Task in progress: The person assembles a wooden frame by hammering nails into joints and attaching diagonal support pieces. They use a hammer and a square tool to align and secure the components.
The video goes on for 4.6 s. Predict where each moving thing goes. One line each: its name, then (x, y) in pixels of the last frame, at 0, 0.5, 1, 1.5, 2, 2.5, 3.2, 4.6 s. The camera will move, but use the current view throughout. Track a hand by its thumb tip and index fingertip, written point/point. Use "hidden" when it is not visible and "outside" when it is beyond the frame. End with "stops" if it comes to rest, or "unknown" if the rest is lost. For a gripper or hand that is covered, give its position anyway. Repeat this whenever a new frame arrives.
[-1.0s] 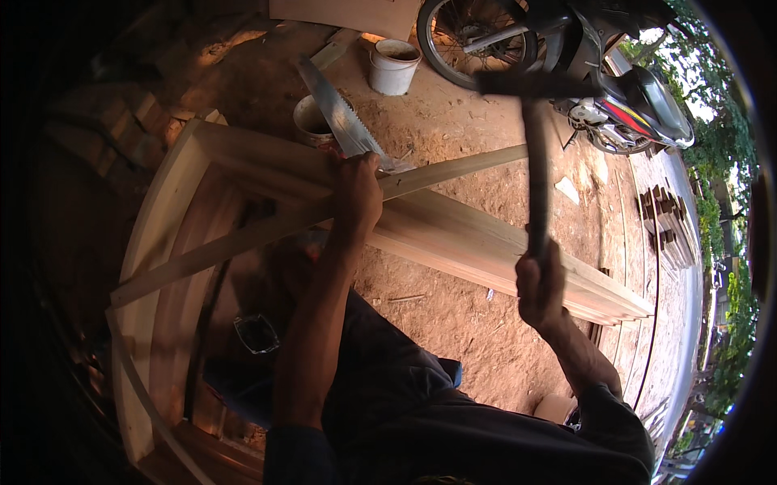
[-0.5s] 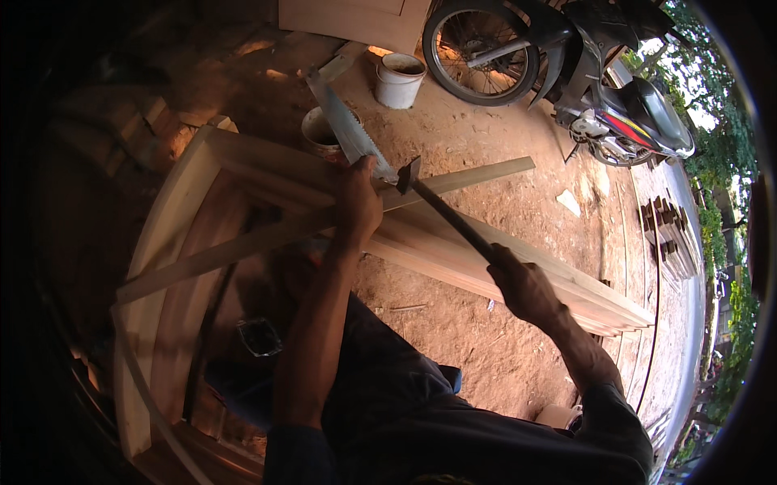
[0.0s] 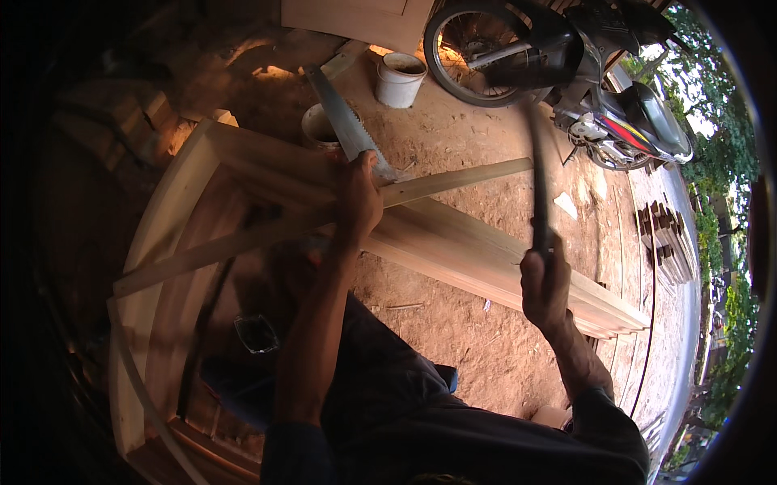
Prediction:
hammer with dark handle: (539, 176) (444, 283) (391, 288) (315, 239) hidden hidden hidden hidden
metal try square with dark stock: hidden hidden (314, 241) (314, 241) (267, 242) (232, 313) (201, 433) (187, 446)
left hand: (370, 176)/(377, 154) (369, 184)/(371, 172) (271, 329)/(267, 326) (274, 326)/(271, 324) (275, 319)/(272, 317) (253, 459)/(256, 463) outside outside
right hand: (516, 256)/(524, 229) (467, 321)/(471, 301) (418, 307)/(416, 296) (329, 246)/(325, 235) (274, 238)/(276, 223) (235, 271)/(229, 242) (164, 397)/(166, 391) (144, 408)/(147, 398)

